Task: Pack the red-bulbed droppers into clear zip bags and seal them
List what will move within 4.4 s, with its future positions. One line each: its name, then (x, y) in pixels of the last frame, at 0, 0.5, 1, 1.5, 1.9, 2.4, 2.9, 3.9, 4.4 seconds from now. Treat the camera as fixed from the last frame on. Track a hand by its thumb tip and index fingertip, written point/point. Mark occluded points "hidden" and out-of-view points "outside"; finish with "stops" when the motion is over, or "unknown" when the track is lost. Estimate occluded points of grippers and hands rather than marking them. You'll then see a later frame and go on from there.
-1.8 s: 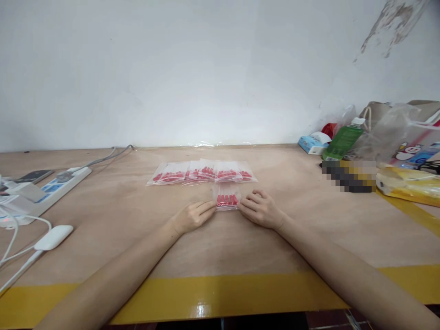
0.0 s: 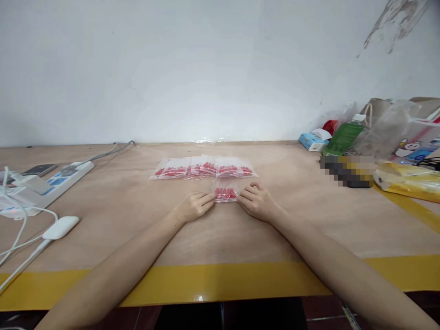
clear zip bag of red droppers: (225, 192) (226, 191) (223, 191) (224, 190) (227, 190) (230, 190) (229, 192) (263, 166) (264, 167)
clear zip bag of red droppers: (226, 167) (226, 167) (226, 167) (226, 167) (226, 167) (226, 167) (226, 167) (228, 170) (226, 187)
left hand: (214, 202)/(215, 202) (222, 201)/(226, 198) (222, 202)/(223, 201) (219, 200)/(222, 199) (216, 197)/(219, 196) (216, 198)/(217, 198) (218, 201)/(220, 201) (218, 177)/(223, 173) (216, 201)/(223, 194)
right hand: (240, 198)/(242, 201) (234, 198)/(236, 200) (229, 200)/(230, 203) (229, 200)/(228, 201) (234, 197)/(231, 200) (240, 196)/(243, 200) (232, 204)/(232, 203) (261, 182)/(263, 175) (241, 197)/(236, 199)

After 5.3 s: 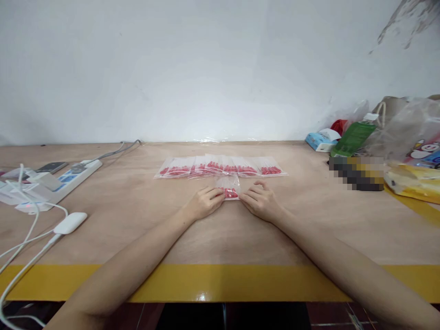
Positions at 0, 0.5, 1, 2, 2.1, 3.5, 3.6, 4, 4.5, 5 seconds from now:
clear zip bag of red droppers: (229, 189) (228, 190) (229, 189) (229, 188) (230, 189) (270, 167) stops
left hand: (225, 199)/(226, 199) (230, 201)/(228, 203) (229, 202)/(229, 201) (222, 199)/(225, 197) (224, 199)/(226, 199) (215, 199)/(223, 195) (215, 196)/(221, 192) (213, 198)/(217, 197) (215, 199)/(213, 200) (222, 199)/(224, 197)
right hand: (243, 196)/(241, 200) (236, 199)/(235, 202) (238, 199)/(234, 202) (235, 198)/(233, 197) (233, 198)/(234, 201) (237, 199)/(237, 196) (237, 195)/(235, 196) (238, 200)/(232, 197) (240, 194)/(239, 196) (231, 198)/(234, 201)

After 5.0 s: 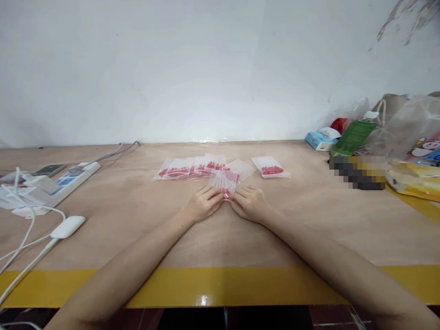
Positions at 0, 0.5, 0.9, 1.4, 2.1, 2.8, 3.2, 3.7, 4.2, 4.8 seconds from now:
clear zip bag of red droppers: (224, 186) (220, 186) (224, 183) (226, 187) (266, 165) stops
clear zip bag of red droppers: (239, 171) (239, 171) (239, 171) (239, 171) (239, 174) (232, 185) (234, 183) (233, 187) stops
left hand: (222, 199)/(224, 198) (221, 200)/(222, 200) (210, 194)/(213, 194) (220, 203)/(223, 194) (232, 183)/(235, 175) (217, 200)/(224, 196) (221, 197)/(224, 189) (223, 198)/(224, 198) stops
right hand: (232, 199)/(234, 201) (230, 199)/(231, 201) (241, 192)/(240, 195) (238, 194)/(229, 189) (271, 174)/(268, 166) (240, 199)/(236, 197) (244, 189)/(244, 193) (238, 198)/(239, 196) (231, 197)/(231, 199) (243, 198)/(252, 195)

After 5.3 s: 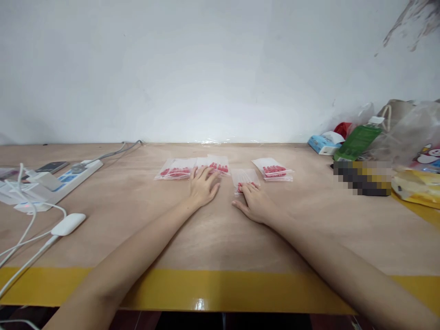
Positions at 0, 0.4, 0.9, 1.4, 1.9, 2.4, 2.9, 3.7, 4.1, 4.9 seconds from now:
clear zip bag of red droppers: (244, 182) (244, 169) (245, 168) (245, 168) (245, 168) (245, 168) (245, 168) (245, 168) hidden hidden
clear zip bag of red droppers: (219, 165) (220, 168) (228, 190) (229, 191) (230, 190) (229, 190) (232, 191) (249, 157) (246, 165) (246, 165)
clear zip bag of red droppers: hidden hidden (207, 167) (207, 167) (207, 167) (207, 167) (207, 167) (211, 171) (225, 190) (227, 188)
left hand: (219, 183)/(219, 173) (217, 177)/(220, 171) (221, 200)/(225, 197) (217, 202)/(219, 201) (220, 202)/(221, 203) (223, 201)/(225, 202) (221, 201)/(222, 203) (203, 179)/(206, 180) (213, 198)/(218, 197) (217, 199)/(222, 195)
right hand: (234, 202)/(238, 189) (227, 186)/(238, 172) (241, 201)/(239, 194) (245, 200)/(243, 203) (241, 199)/(241, 199) (230, 199)/(230, 202) (243, 203)/(246, 198) (254, 158)/(250, 159) (233, 201)/(230, 185) (239, 196)/(234, 198)

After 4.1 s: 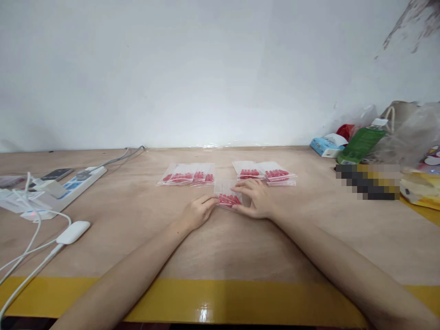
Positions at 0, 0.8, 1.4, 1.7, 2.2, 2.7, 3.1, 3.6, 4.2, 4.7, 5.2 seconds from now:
clear zip bag of red droppers: (228, 195) (230, 193) (231, 192) (231, 193) (228, 192) (231, 192) (230, 192) (236, 162) (233, 170) stops
clear zip bag of red droppers: (182, 174) (182, 174) (182, 174) (182, 174) (182, 174) (182, 174) (182, 174) (181, 173) (197, 176) (233, 200) (231, 197)
left hand: (216, 203)/(221, 202) (220, 204)/(224, 200) (220, 202)/(222, 201) (220, 201)/(221, 204) (222, 203)/(224, 205) (220, 202)/(220, 205) (221, 203)/(223, 195) (184, 184)/(188, 173) (195, 188)/(205, 177) (228, 216)/(231, 206) (219, 212)/(222, 212)
right hand: (236, 205)/(232, 189) (242, 201)/(237, 202) (243, 200)/(242, 204) (244, 199)/(244, 202) (228, 201)/(229, 205) (249, 196)/(251, 201) (242, 200)/(236, 197) (244, 164)/(240, 166) (245, 194)/(242, 186) (247, 208)/(247, 212) (249, 204)/(247, 209)

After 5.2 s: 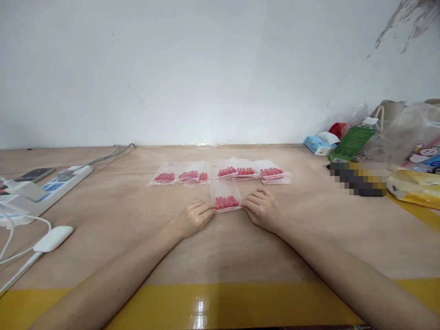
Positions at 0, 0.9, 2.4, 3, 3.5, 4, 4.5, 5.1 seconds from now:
clear zip bag of red droppers: (225, 197) (227, 198) (216, 169) (219, 168) stops
clear zip bag of red droppers: (188, 171) (188, 171) (185, 176) (230, 199) (229, 196) stops
left hand: (214, 213)/(217, 213) (214, 213)/(218, 214) (184, 188)/(187, 186) (220, 215)/(224, 207) (215, 210)/(218, 209) stops
right hand: (245, 204)/(243, 208) (243, 206)/(243, 210) (218, 182)/(216, 177) (245, 211)/(242, 214) (248, 206)/(242, 206) (248, 204)/(244, 203) (221, 206)/(224, 209) (243, 203)/(242, 206)

